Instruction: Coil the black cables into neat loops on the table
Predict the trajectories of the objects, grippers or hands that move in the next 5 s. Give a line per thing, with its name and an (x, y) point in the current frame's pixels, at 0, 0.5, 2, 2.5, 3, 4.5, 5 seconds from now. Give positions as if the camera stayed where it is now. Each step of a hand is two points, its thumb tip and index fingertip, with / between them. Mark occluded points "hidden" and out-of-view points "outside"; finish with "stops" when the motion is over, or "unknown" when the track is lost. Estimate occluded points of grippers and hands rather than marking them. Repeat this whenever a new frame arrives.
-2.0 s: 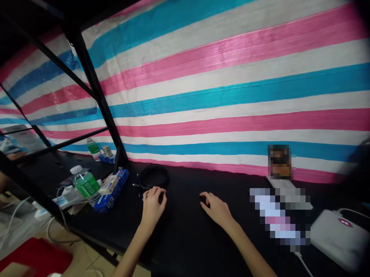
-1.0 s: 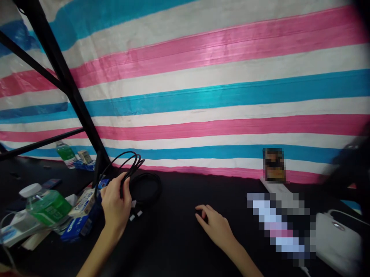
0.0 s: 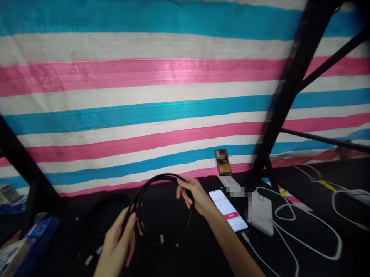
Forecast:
black cable: (163, 208) (159, 180) (168, 167) (159, 170) (167, 174) (172, 159) (162, 164)
left hand: (139, 215)/(138, 205) (101, 177)/(103, 176) (125, 164)/(119, 169) (128, 168)/(119, 164) (158, 174)/(134, 154) unknown
right hand: (177, 178)/(177, 188) (188, 165)/(180, 165) (205, 153)/(197, 156) (189, 159)/(180, 159) (178, 173)/(173, 165) (183, 175)/(191, 186) (176, 164)/(184, 153)

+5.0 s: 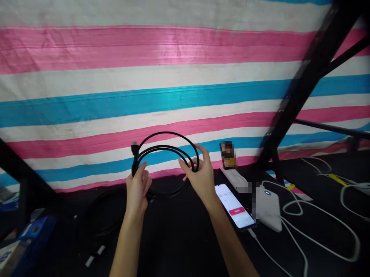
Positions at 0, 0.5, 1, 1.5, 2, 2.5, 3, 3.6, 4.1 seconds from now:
black cable: (165, 162) (165, 175) (142, 164) (159, 161) (162, 180) (159, 170) (173, 172) (161, 192) (161, 195)
left hand: (149, 161)/(141, 178) (156, 169)/(147, 176) (128, 175)/(122, 197) (148, 166)/(137, 191) (168, 195)/(143, 220) (144, 170)/(130, 191) (156, 166)/(154, 168) (149, 187)/(147, 189) (145, 187)/(143, 180)
right hand: (181, 161)/(190, 147) (182, 164)/(190, 179) (174, 166)/(171, 163) (179, 165)/(176, 161) (162, 174)/(165, 165) (177, 162)/(183, 178) (200, 157)/(198, 147) (171, 182)/(172, 177) (174, 181)/(172, 180)

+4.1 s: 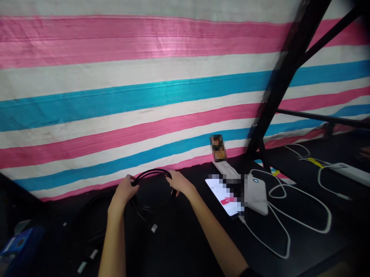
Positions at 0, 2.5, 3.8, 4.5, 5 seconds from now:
black cable: (154, 192) (136, 176) (125, 158) (159, 146) (146, 159)
left hand: (138, 186)/(136, 180) (65, 178)/(68, 177) (113, 166)/(105, 191) (153, 159)/(156, 162) (131, 156)/(132, 170)
right hand: (166, 178)/(164, 177) (178, 155)/(167, 159) (157, 158)/(148, 172) (185, 151)/(173, 160) (163, 156)/(167, 146)

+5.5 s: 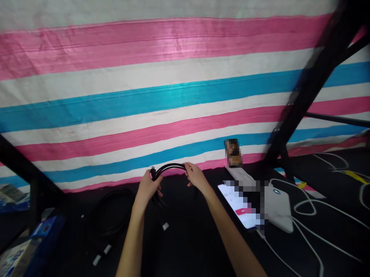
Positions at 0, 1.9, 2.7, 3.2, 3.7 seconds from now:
black cable: (172, 186) (178, 201) stops
black cable: (110, 214) hidden hidden hidden (133, 179)
right hand: (184, 162)/(180, 168) (192, 169)/(186, 168) (157, 209)/(156, 172) (178, 171)/(178, 157) (178, 163)/(167, 163)

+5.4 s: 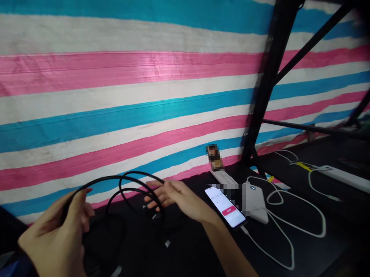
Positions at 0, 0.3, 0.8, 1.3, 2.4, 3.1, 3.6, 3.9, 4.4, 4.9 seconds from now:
black cable: (124, 200) (141, 192) (161, 193) (137, 190) (160, 188) (164, 204) (166, 204) (170, 209) (169, 211) (169, 211)
black cable: (104, 242) (104, 242) (104, 242) (104, 242) (104, 242) (104, 242) (104, 242) (104, 242) (104, 242) (108, 251)
right hand: (164, 178)/(146, 184) (162, 185)/(154, 179) (169, 196)/(166, 193) (169, 172)/(180, 188) (166, 190)/(168, 168) (167, 181)/(168, 187) (170, 183)/(169, 182) (172, 182)/(171, 181) (181, 170)/(176, 168) (181, 175)/(176, 172)

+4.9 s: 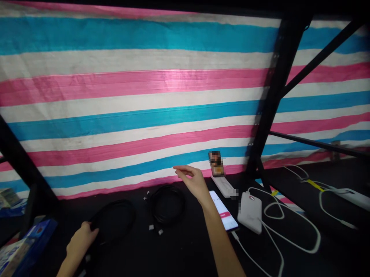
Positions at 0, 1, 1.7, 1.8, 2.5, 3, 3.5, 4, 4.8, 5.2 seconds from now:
black cable: (113, 223) (124, 200) (144, 193) (144, 190) (152, 183) (165, 170) (158, 165) (154, 167) (150, 184) (157, 183)
left hand: (95, 225)/(91, 225) (108, 195)/(105, 191) (121, 177)/(120, 179) (123, 175)/(121, 176) (126, 178)/(125, 175) (136, 181)/(131, 172) (133, 163)/(136, 163) (124, 162)/(128, 168) (147, 169)/(144, 173) (148, 169)/(147, 185)
right hand: (177, 171)/(173, 168) (150, 199)/(153, 170) (175, 166)/(165, 171) (175, 166)/(165, 171) (183, 164)/(175, 170) (201, 158)/(192, 163) (190, 155)/(185, 158) (183, 157)/(177, 160) (168, 172)/(163, 170) (171, 169)/(166, 168)

